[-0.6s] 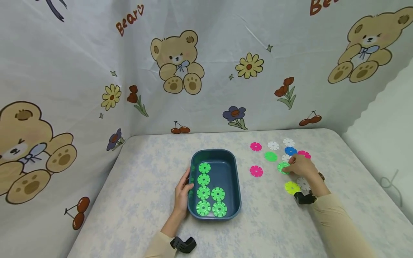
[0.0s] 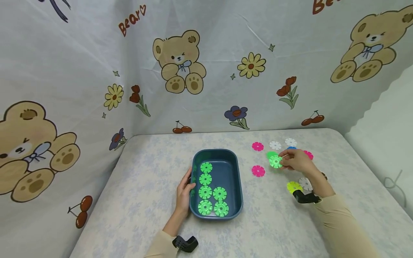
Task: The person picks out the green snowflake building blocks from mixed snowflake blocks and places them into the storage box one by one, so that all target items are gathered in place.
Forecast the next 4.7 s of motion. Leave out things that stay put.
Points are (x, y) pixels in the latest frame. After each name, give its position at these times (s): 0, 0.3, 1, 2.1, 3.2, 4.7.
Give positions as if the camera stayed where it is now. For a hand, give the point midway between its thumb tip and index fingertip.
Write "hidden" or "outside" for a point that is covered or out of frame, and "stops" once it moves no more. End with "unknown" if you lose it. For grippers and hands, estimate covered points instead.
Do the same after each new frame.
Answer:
green snowflake block: (276, 161) (260, 158) (229, 164) (219, 178) stops
right hand: (282, 160) (266, 156) (234, 162) (221, 174) (220, 171) (277, 156)

